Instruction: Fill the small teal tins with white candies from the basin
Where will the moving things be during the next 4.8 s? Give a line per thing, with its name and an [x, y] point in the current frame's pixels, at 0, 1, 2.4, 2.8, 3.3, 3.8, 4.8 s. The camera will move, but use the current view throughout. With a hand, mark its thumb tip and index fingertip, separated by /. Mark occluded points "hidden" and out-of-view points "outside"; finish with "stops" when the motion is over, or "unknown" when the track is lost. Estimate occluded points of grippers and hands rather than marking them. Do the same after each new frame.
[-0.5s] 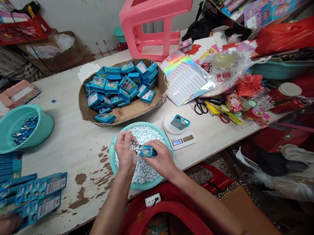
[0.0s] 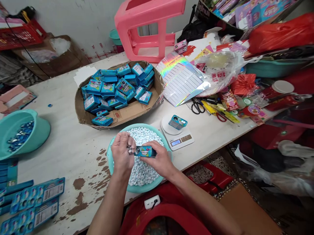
small teal tin: [145, 151] [183, 159] stops
small teal tin: [178, 123] [178, 123] [151, 151] [172, 133] [178, 123] [178, 123] [171, 123]
left hand: [128, 132]/[129, 136] [132, 133]/[134, 137] [124, 129]/[130, 139] [141, 141]/[140, 144] [145, 139]/[145, 141] [156, 132]/[155, 134] [149, 113]/[159, 112]
right hand: [141, 157]/[142, 147] [187, 150]/[193, 139] [153, 156]/[151, 146] [173, 139]/[176, 130] [185, 130]/[191, 122] [206, 153]/[205, 151] [172, 127]/[171, 119]

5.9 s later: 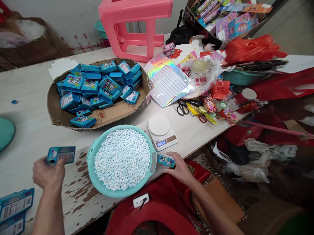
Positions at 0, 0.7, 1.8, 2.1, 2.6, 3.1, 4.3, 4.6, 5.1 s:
small teal tin: [166, 161] [164, 122] [163, 121] [140, 142] [137, 143] [138, 142] [161, 122] stops
small teal tin: [61, 155] [64, 161] stops
small teal tin: [127, 92] [127, 92] [127, 92] [127, 92] [127, 92] [127, 92] [131, 94] [123, 106] [143, 149]
left hand: [65, 156]/[53, 159] [132, 141]/[132, 136] [119, 133]/[121, 140] [111, 121]/[118, 135] [116, 123]/[123, 134] [121, 122]/[127, 130] [130, 98]/[128, 93] [122, 110]/[118, 102] [139, 148]/[140, 146]
right hand: [165, 169]/[167, 154] [168, 124]/[171, 118] [161, 123]/[164, 118] [138, 146]/[139, 136] [134, 148]/[134, 139] [136, 145]/[136, 137] [176, 131]/[177, 125] [170, 132]/[172, 124] [151, 167]/[162, 143]

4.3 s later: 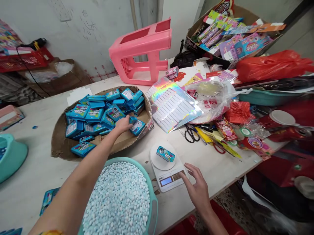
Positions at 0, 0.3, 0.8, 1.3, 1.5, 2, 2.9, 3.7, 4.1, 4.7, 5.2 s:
small teal tin: [132, 119] [115, 142] [130, 217] outside outside outside [114, 227] outside outside outside outside
left hand: [130, 125]/[129, 119] [113, 149]/[112, 137] [128, 207]/[131, 201] [131, 205]/[131, 187] [130, 201]/[128, 193] [99, 199]/[101, 200] [100, 196]/[102, 203] [83, 200]/[90, 202] [127, 187]/[123, 179] [93, 208]/[97, 205] [90, 207]/[94, 221]
right hand: [183, 173]/[184, 164] [171, 181]/[174, 170] outside/[156, 210] outside outside outside/[127, 220] [111, 229]/[117, 211] outside/[112, 222] outside/[128, 227] outside/[118, 222] outside/[119, 224]

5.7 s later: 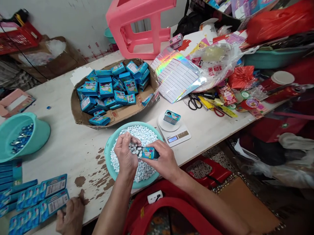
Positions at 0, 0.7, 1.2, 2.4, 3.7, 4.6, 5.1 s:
small teal tin: [172, 117] [172, 117] [172, 117] [172, 117] [165, 110] [89, 160] [92, 158]
small teal tin: [148, 153] [146, 152] [191, 158] [201, 153] [192, 146] [182, 145] [182, 144]
left hand: [130, 133]/[132, 139] [134, 134]/[134, 141] [135, 138]/[134, 140] [171, 109]/[174, 109] [163, 116]/[161, 108] [123, 149]/[121, 145] [85, 164]/[86, 165]
right hand: [143, 157]/[147, 148] [142, 159]/[145, 148] [186, 162]/[191, 153] [200, 155]/[203, 149] [190, 148]/[194, 142] [178, 146]/[184, 140] [177, 145]/[183, 139]

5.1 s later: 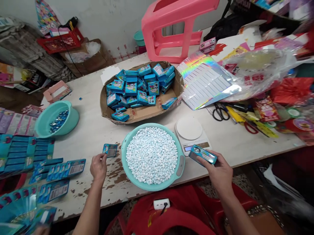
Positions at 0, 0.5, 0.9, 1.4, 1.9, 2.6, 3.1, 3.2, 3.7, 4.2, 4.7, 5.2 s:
small teal tin: [203, 155] [194, 128] [194, 127] [194, 127] [187, 136] [168, 149] [188, 140] [195, 129] [191, 124] stops
small teal tin: [120, 117] [120, 117] [120, 117] [120, 117] [120, 117] [120, 117] [120, 117] [120, 116] [120, 117] [130, 122] [144, 128] [177, 160]
right hand: [198, 156]/[205, 150] [193, 129]/[199, 124] [222, 151]/[222, 147] [213, 145]/[214, 141] [185, 140]/[189, 132] [167, 153]/[169, 143] [186, 141]/[191, 133] [193, 130]/[200, 126] [200, 131]/[206, 125] [193, 141]/[194, 138] [184, 145]/[183, 139] [186, 170]/[182, 157]

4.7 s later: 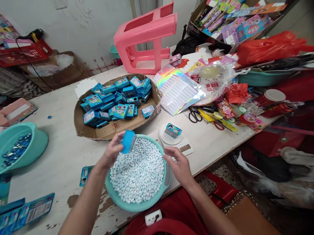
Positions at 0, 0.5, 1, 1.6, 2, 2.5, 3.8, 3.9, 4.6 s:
small teal tin: [128, 142] [165, 171] [188, 179] [193, 176] [155, 171] [147, 172] [147, 167] [157, 173] [163, 173]
left hand: [122, 142]/[126, 132] [153, 174]/[153, 164] [155, 156]/[152, 152] [138, 154]/[139, 155] [125, 153]/[128, 158] [128, 154]/[130, 159] [124, 153]/[127, 156] [126, 154]/[127, 157] [146, 156]/[144, 157]
right hand: [166, 155]/[165, 149] [170, 181]/[166, 167] [191, 177]/[189, 170] [188, 179]/[191, 165] [153, 182]/[155, 170] [145, 180]/[144, 170] [147, 178]/[149, 167] [153, 181]/[156, 169] [163, 183]/[166, 171]

